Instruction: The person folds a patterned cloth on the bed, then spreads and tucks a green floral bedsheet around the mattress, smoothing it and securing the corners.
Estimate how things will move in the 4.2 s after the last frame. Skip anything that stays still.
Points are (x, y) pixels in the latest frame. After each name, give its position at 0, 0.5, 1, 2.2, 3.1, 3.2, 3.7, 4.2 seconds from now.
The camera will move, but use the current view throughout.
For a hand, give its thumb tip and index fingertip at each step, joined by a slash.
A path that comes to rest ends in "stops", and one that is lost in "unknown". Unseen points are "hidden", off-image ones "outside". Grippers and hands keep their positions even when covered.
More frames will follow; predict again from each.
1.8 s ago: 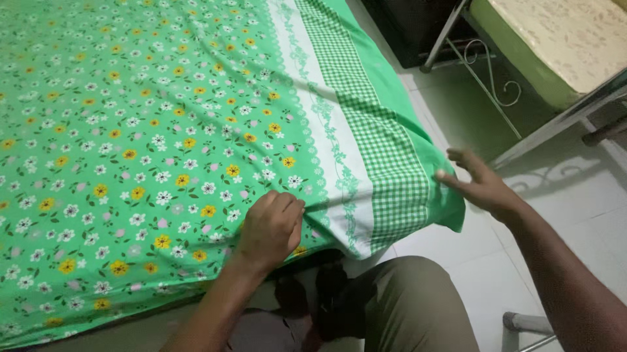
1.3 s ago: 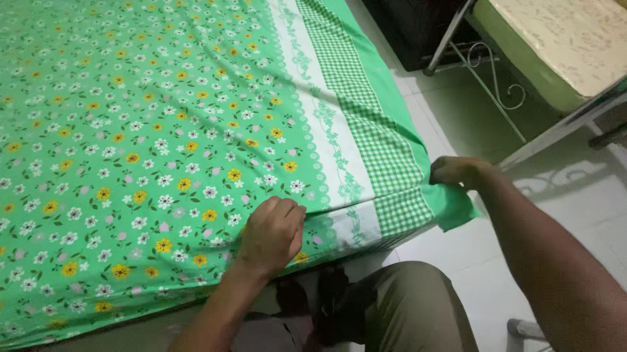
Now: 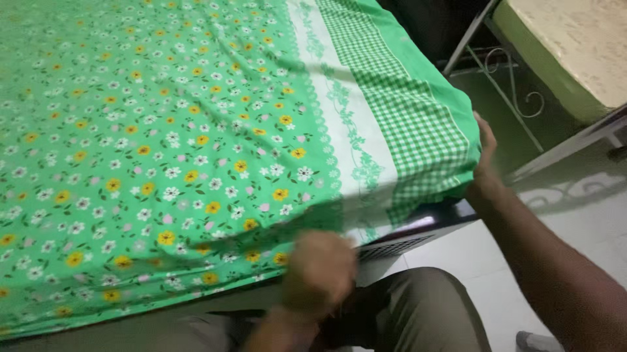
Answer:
green floral bedsheet: (211, 132) (212, 137) (226, 131) (227, 117) (228, 115) (235, 113) (233, 115) (241, 118)
left hand: (349, 247)/(345, 240) (363, 220)/(360, 214) (408, 223)/(382, 202) (402, 199)/(398, 184) (409, 196)/(403, 171) (407, 195)/(403, 172) (409, 198)/(404, 170) (411, 197)/(406, 168)
right hand: (475, 110)/(445, 114) (473, 125)/(450, 123) (494, 124)/(453, 117) (454, 124)/(434, 124) (481, 107)/(474, 113) (488, 115)/(473, 120) (478, 112)/(457, 122) (472, 111)/(435, 121)

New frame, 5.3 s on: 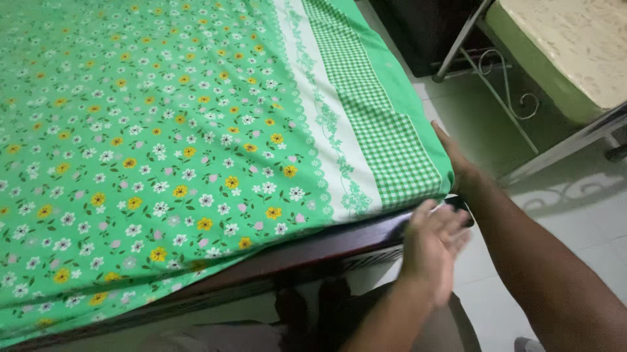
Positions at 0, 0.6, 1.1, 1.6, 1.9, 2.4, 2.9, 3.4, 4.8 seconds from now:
green floral bedsheet: (206, 132) (146, 140) (149, 117) (149, 117) (149, 117) (149, 117) (149, 117) (149, 117) (134, 85)
left hand: (432, 210)/(438, 204) (283, 217)/(283, 211) (71, 348)/(43, 321) outside outside outside outside outside outside
right hand: (433, 123)/(404, 137) (383, 140)/(392, 127) (245, 246)/(246, 207) (162, 275)/(178, 229) (76, 258)/(81, 212) (43, 195)/(46, 178) (66, 215)/(70, 204) (45, 218)/(48, 207) outside

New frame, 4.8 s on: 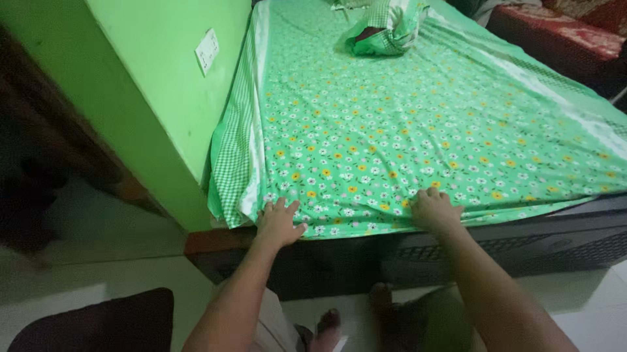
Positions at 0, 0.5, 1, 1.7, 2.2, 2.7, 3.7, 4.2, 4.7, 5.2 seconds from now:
green floral bedsheet: (397, 117) (398, 113) (391, 112) (374, 115) (374, 109) (384, 116) (378, 118) (380, 120) (386, 122) (390, 117)
left hand: (305, 229)/(296, 202) (286, 222)/(283, 216) (265, 213)/(263, 211) (174, 225)/(172, 232) (190, 202)/(192, 209) (193, 208)/(190, 225) (177, 209)/(174, 227) (234, 195)/(232, 203) (247, 180)/(248, 184) (162, 197)/(163, 203)
right hand: (412, 206)/(421, 195) (421, 196)/(423, 194) (400, 198)/(410, 197) (289, 199)/(304, 201) (293, 223)/(288, 203) (297, 217)/(304, 214) (305, 234)/(296, 220) (340, 218)/(347, 213) (357, 213)/(365, 207) (348, 200)/(349, 190)

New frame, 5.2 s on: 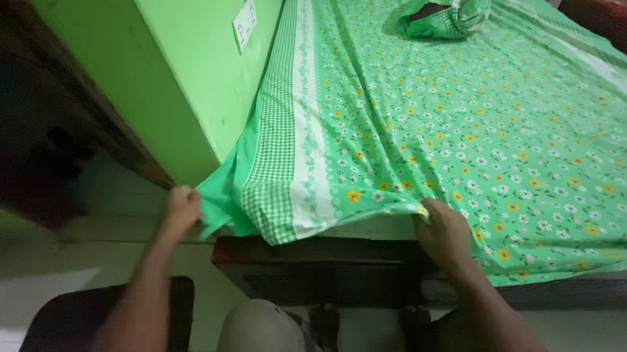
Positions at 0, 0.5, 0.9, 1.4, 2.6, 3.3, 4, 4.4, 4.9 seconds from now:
green floral bedsheet: (436, 122) (438, 120) (430, 122) (427, 116) (437, 112) (442, 122) (430, 126) (424, 128) (411, 125)
left hand: (196, 193)/(197, 200) (202, 223)/(198, 233) (162, 229)/(162, 240) (276, 233)/(283, 208) (187, 259)/(192, 243) (209, 277)/(216, 250) (353, 224)/(349, 217) (346, 222)/(347, 208) (346, 213)/(348, 205)
right hand: (413, 218)/(416, 207) (407, 221)/(412, 209) (379, 237)/(375, 220) (368, 232)/(361, 224) (461, 244)/(462, 242) (459, 262)/(462, 261) (389, 230)/(394, 218) (399, 220)/(396, 208) (399, 211)/(399, 206)

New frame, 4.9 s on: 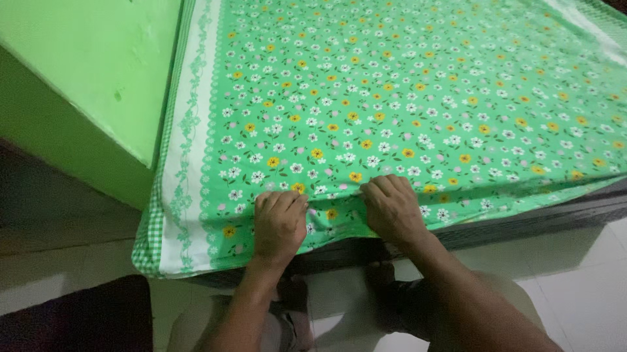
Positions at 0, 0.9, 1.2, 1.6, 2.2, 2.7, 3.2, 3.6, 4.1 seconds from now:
green floral bedsheet: (367, 93) (364, 83) (372, 85) (367, 82) (363, 75) (373, 73) (382, 70) (374, 54) (372, 66)
left hand: (305, 206)/(306, 197) (323, 213)/(318, 210) (295, 230)/(307, 226) (261, 219)/(291, 205) (286, 208)/(296, 216) (190, 221)/(213, 197) (195, 225)/(226, 187) (179, 214)/(209, 169) (186, 221)/(216, 174)
right hand: (365, 195)/(364, 189) (367, 185)/(363, 178) (364, 186)/(363, 179) (369, 176)/(368, 171) (372, 176)/(371, 173) (377, 177)/(373, 175) (377, 169)/(383, 189) (414, 124)/(417, 164) (471, 174)/(478, 177)

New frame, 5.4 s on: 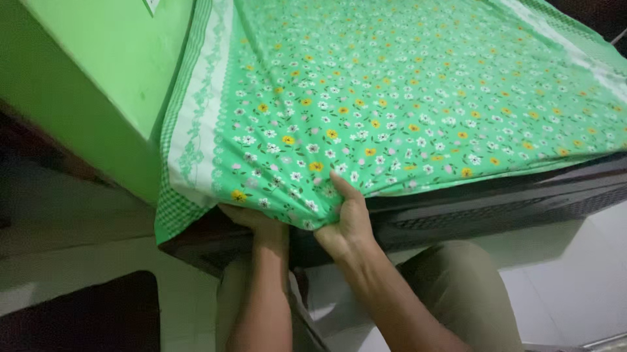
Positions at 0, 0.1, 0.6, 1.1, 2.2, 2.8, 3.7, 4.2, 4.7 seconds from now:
green floral bedsheet: (377, 88) (375, 89) (374, 102) (371, 105) (370, 108) (370, 107) (371, 109) (370, 108) (377, 109)
left hand: (218, 185)/(248, 148) (232, 162)/(267, 135) (250, 172)/(285, 150) (253, 159)/(288, 142) (266, 157)/(295, 144) (269, 158)/(294, 145) (275, 154)/(295, 142) (276, 154)/(294, 142) (275, 157)/(290, 145)
right hand: (335, 170)/(323, 166) (335, 178)/(324, 174) (341, 212)/(334, 205) (505, 170)/(485, 177) (500, 195)/(490, 191) (541, 190)/(524, 190) (541, 182)/(522, 182) (536, 194)/(517, 189) (519, 189)/(550, 182)

